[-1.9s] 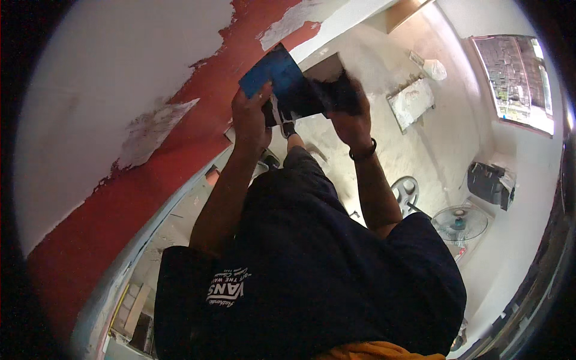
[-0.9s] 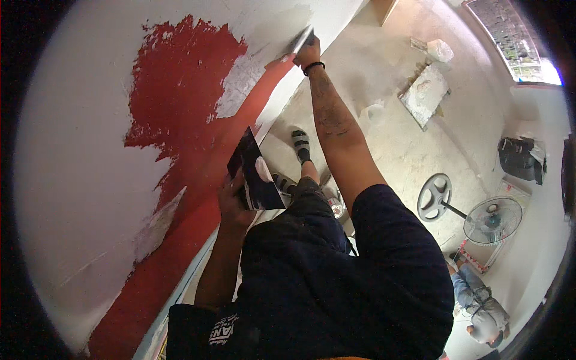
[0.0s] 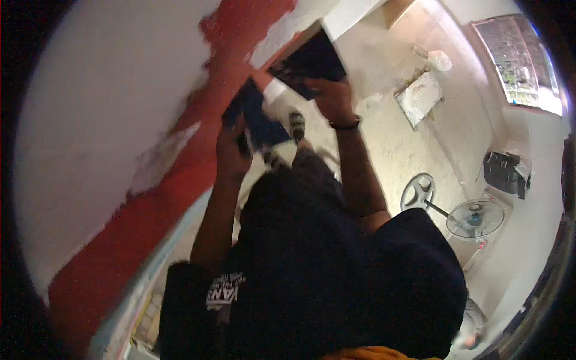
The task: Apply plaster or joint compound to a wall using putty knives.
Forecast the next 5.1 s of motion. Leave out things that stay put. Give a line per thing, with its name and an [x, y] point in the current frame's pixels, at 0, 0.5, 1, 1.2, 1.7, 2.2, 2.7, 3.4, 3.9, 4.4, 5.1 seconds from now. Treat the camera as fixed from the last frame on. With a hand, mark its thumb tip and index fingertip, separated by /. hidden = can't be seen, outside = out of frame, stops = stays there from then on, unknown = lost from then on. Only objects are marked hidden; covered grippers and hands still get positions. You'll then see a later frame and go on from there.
blue steel putty knife: [255, 115] [267, 106] [298, 88] [300, 88] [298, 86] [258, 131] [227, 210] [222, 243] [222, 239] [217, 258] [223, 244]
plaster-smeared blue steel putty knife: [309, 61] [306, 114] [322, 74] [325, 97] [318, 121] [352, 61] [314, 26] [302, 25] [279, 49] [318, 35] [274, 42]
left hand: [248, 124]/[244, 111] [256, 101]/[255, 95] [294, 78]/[293, 80] [296, 81]/[295, 77] [303, 76]/[301, 77] [254, 137]/[250, 127] [224, 208]/[222, 201] [223, 239]/[219, 234] [223, 234]/[220, 228] [215, 256]/[216, 253] [221, 239]/[218, 232]
right hand: [314, 91]/[310, 76] [306, 135]/[295, 114] [342, 86]/[317, 71] [339, 103]/[318, 88] [326, 134]/[315, 113] [351, 76]/[350, 66] [312, 30]/[318, 17] [299, 37]/[308, 21] [277, 56]/[287, 45] [315, 38]/[321, 29] [271, 52]/[289, 33]

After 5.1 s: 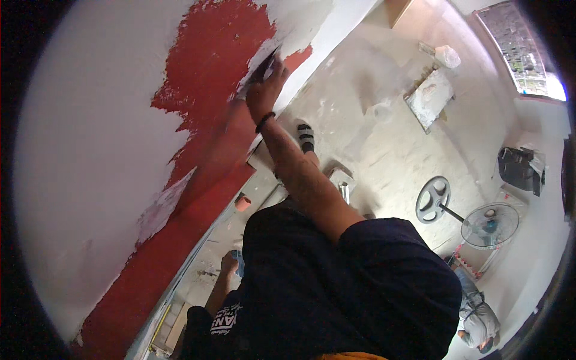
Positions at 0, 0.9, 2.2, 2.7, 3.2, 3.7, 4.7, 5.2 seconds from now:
blue steel putty knife: [238, 263] [240, 269] [276, 138] [338, 50] [408, 121] [467, 113] [457, 151] [453, 171]
plaster-smeared blue steel putty knife: [264, 67] [295, 43] [424, 134] [387, 134] [386, 215] [402, 202] [349, 229] [331, 223]
left hand: [235, 259]/[232, 251] [238, 266]/[237, 260] [268, 146]/[264, 135] [325, 48]/[329, 40] [409, 113]/[414, 111] [470, 102]/[469, 107] [463, 145]/[463, 150] [461, 167]/[458, 173]
right hand: [261, 78]/[278, 55] [291, 49]/[302, 35] [427, 147]/[425, 133] [389, 140]/[394, 133] [385, 220]/[390, 218] [401, 208]/[403, 209] [347, 232]/[348, 234] [324, 231]/[326, 234]

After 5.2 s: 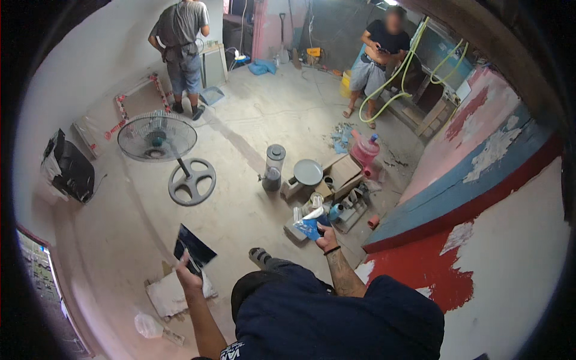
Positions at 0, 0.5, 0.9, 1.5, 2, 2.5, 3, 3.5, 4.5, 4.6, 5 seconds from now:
blue steel putty knife: [193, 249] [198, 291] [236, 319] [236, 310] [228, 311] [228, 310] [230, 307] [234, 305] [120, 327] [119, 318] [110, 298]
plaster-smeared blue steel putty knife: [309, 226] [267, 229] [232, 244] [195, 294] [195, 300] [198, 296] [205, 294] [200, 302] [119, 306] [118, 298] [109, 247]
left hand: [186, 252]/[187, 244] [202, 299]/[197, 292] [235, 323]/[234, 324] [237, 312]/[236, 313] [228, 313]/[228, 313] [228, 312]/[228, 312] [231, 309]/[230, 309] [234, 308]/[234, 308] [120, 329]/[118, 326] [120, 321]/[118, 318] [109, 309]/[110, 306]
right hand: [318, 222]/[315, 217] [272, 227]/[267, 223] [233, 248]/[231, 246] [200, 294]/[196, 295] [199, 301]/[195, 302] [202, 303]/[199, 304] [209, 299]/[208, 302] [200, 301]/[198, 303] [129, 306]/[112, 309] [131, 295]/[113, 299] [119, 249]/[103, 243]

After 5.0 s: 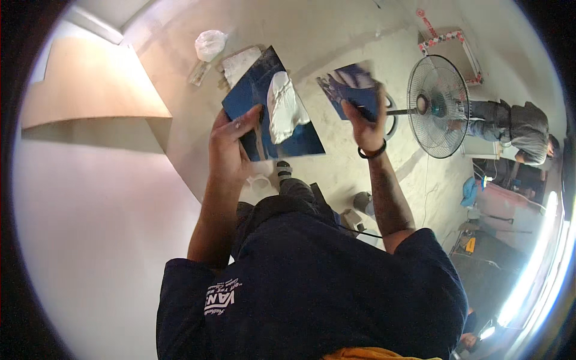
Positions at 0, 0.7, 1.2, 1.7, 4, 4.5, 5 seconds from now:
blue steel putty knife: [272, 108] [173, 253] [207, 279] [211, 282] [240, 324] [250, 353] [250, 354]
plaster-smeared blue steel putty knife: [350, 90] [225, 201] [255, 238] [259, 261] [231, 326] [247, 324] [259, 345]
left hand: [252, 111]/[255, 94] [171, 259]/[164, 249] [199, 284]/[196, 268] [205, 286]/[197, 272] [243, 327]/[239, 325] [248, 358]/[243, 353] [257, 355]/[251, 353]
right hand: [346, 108]/[358, 82] [235, 214]/[224, 201] [240, 233]/[228, 234] [248, 253]/[239, 263] [239, 326]/[229, 326] [257, 319]/[250, 329] [266, 344]/[259, 345]

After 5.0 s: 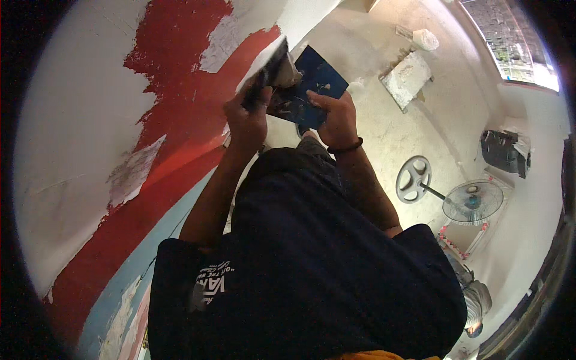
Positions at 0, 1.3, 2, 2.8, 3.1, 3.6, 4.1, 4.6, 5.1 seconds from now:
blue steel putty knife: [268, 74] [253, 101] [242, 95] [251, 100] [234, 103] [229, 138] [235, 115] [236, 119] [227, 146]
plaster-smeared blue steel putty knife: [308, 87] [283, 100] [292, 84] [271, 118] [297, 110] [292, 69] [285, 58] [277, 47] [279, 39]
left hand: [268, 91]/[266, 78] [251, 100]/[254, 99] [236, 99]/[237, 94] [249, 97]/[253, 95] [223, 102]/[232, 97] [216, 139]/[224, 133] [222, 110]/[231, 108] [225, 115]/[234, 113] [216, 142]/[226, 138]
right hand: [312, 101]/[309, 86] [293, 115]/[282, 94] [306, 97]/[287, 73] [309, 113]/[267, 114] [317, 118]/[284, 95] [297, 80]/[295, 68] [285, 59]/[286, 50] [277, 47]/[279, 38] [275, 40]/[285, 32]

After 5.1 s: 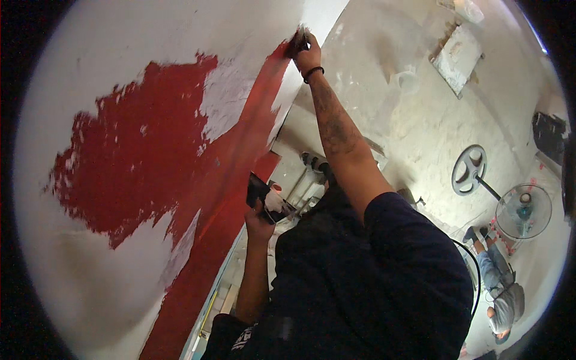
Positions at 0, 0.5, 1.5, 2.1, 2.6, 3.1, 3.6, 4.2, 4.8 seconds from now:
blue steel putty knife: [267, 198] [260, 217] [264, 208] [261, 208] [268, 201] [268, 206] [260, 194] [261, 201] [262, 192]
plaster-smeared blue steel putty knife: [298, 43] [272, 61] [285, 51] [293, 98] [296, 50] [280, 54] [274, 128] [303, 193] [313, 44]
left hand: [255, 199]/[265, 186] [249, 219]/[257, 209] [252, 208]/[259, 201] [249, 210]/[254, 201] [257, 203]/[262, 194] [257, 207]/[264, 199] [247, 198]/[252, 187] [246, 199]/[252, 190] [246, 197]/[256, 186]
right hand: [294, 46]/[302, 33] [276, 71]/[278, 50] [277, 59]/[289, 43] [299, 106]/[294, 89] [297, 49]/[297, 35] [285, 58]/[287, 45] [281, 138]/[273, 109] [309, 202]/[287, 199] [302, 52]/[306, 39]

